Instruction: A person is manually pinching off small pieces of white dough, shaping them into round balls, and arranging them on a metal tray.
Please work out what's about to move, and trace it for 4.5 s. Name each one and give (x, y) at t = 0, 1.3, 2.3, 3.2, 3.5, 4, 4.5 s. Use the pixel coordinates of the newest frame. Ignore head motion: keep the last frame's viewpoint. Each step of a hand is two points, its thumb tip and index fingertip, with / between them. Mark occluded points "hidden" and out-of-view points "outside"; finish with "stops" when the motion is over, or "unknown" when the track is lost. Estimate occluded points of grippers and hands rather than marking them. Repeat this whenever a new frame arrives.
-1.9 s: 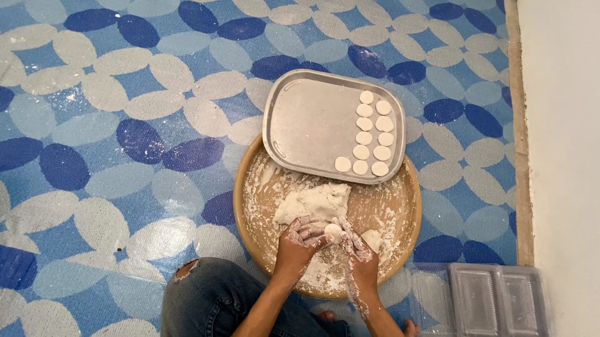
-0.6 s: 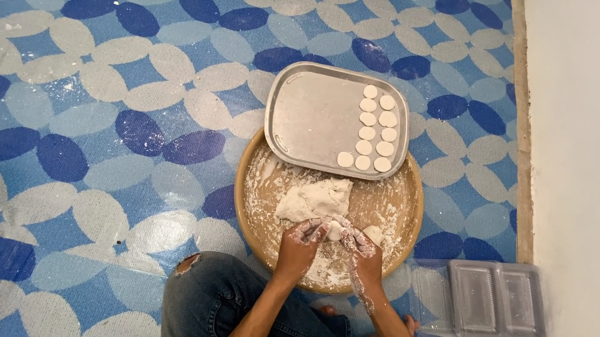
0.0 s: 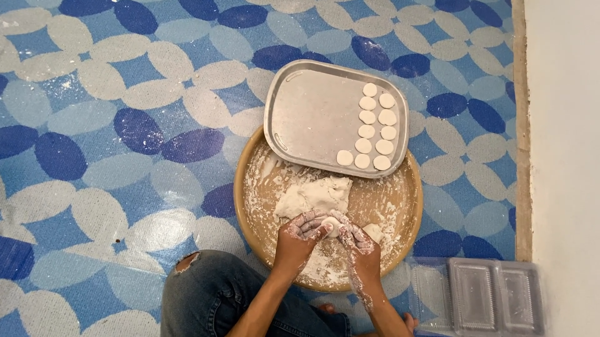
small white dough disc: (331, 227) (335, 224) (333, 226) (334, 226) (335, 226) (333, 227) (325, 251)
left hand: (328, 233)/(323, 219) (326, 236)/(322, 221) (325, 231)/(324, 223) (328, 235)/(322, 225) (328, 236)/(324, 225) (328, 234)/(323, 226) (300, 234)/(305, 208)
right hand: (341, 237)/(343, 226) (343, 240)/(349, 221) (344, 241)/(346, 226) (341, 242)/(348, 217) (345, 242)/(351, 224) (344, 238)/(346, 225) (332, 262)/(332, 244)

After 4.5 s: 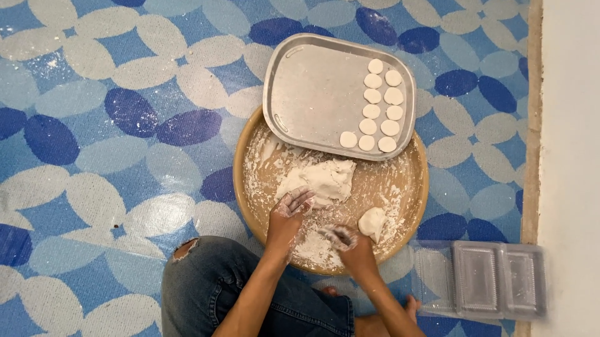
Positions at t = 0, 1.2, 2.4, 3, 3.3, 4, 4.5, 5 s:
small white dough disc: (328, 234) (316, 240) (311, 241) (314, 236) (313, 241) (331, 230) (341, 224) (338, 223)
left hand: (302, 219)/(308, 191) (309, 204)/(307, 195) (311, 206)/(307, 194) (308, 204)/(307, 195) (310, 206)/(307, 197) (329, 230)/(330, 218) (334, 225)/(332, 217) (310, 205)/(336, 207)
right hand: (336, 245)/(335, 227) (326, 259)/(321, 247) (331, 250)/(308, 241) (326, 251)/(319, 241) (331, 248)/(311, 237) (344, 231)/(339, 223) (350, 233)/(351, 220) (352, 250)/(355, 223)

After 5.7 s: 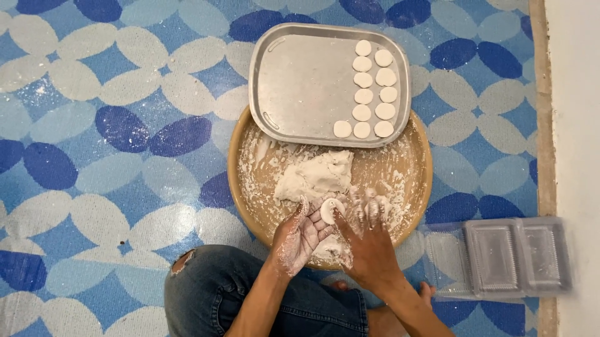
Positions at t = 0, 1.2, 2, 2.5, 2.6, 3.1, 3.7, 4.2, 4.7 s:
small white dough disc: (332, 211) (323, 207) (330, 212) (315, 235) (314, 236) (317, 233) (320, 226) (330, 215) (328, 216)
left hand: (304, 205)/(326, 200) (306, 228)/(308, 205) (321, 214)/(314, 206) (309, 205)/(304, 196) (309, 205)/(304, 197) (310, 206)/(306, 198) (308, 206)/(306, 198) (315, 217)/(317, 207) (326, 229)/(320, 207)
right hand: (349, 256)/(331, 210) (349, 233)/(353, 194) (353, 226)/(341, 212) (334, 241)/(326, 229) (335, 253)/(318, 237) (338, 249)/(320, 234) (330, 234)/(324, 223) (338, 223)/(339, 209) (344, 214)/(338, 209)

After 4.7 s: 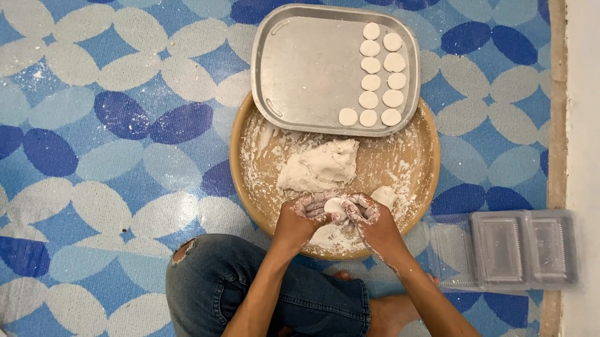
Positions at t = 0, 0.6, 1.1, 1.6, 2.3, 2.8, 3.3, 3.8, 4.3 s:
small white dough disc: (335, 208) (326, 207) (332, 206) (326, 204) (324, 212) (338, 226) (373, 139) (358, 91) (360, 91)
left hand: (331, 222)/(326, 198) (329, 214)/(322, 199) (333, 214)/(329, 200) (331, 212)/(326, 199) (318, 204)/(316, 197) (316, 214)/(317, 202) (336, 210)/(325, 199) stops
right hand: (351, 207)/(345, 201) (348, 212)/(348, 198) (348, 217)/(349, 194) (349, 217)/(352, 188) (360, 212)/(360, 190) (340, 228)/(338, 221) (376, 148)/(384, 138) (376, 103)/(369, 98) (384, 110)/(354, 102)

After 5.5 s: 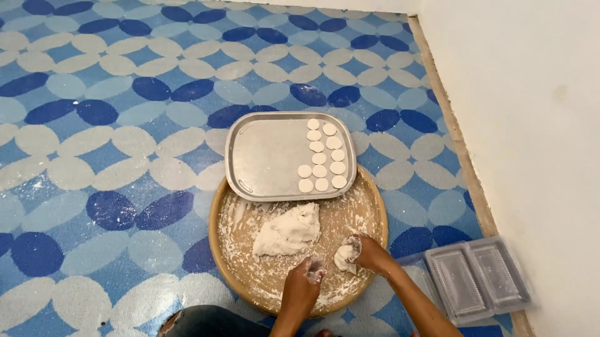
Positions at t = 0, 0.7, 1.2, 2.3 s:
left hand: (318, 278)/(317, 264) (339, 263)/(341, 253) (352, 259)/(349, 243) (334, 264)/(331, 249)
right hand: (351, 263)/(347, 248) (355, 250)/(354, 239) (358, 252)/(360, 237) (350, 269)/(346, 254)

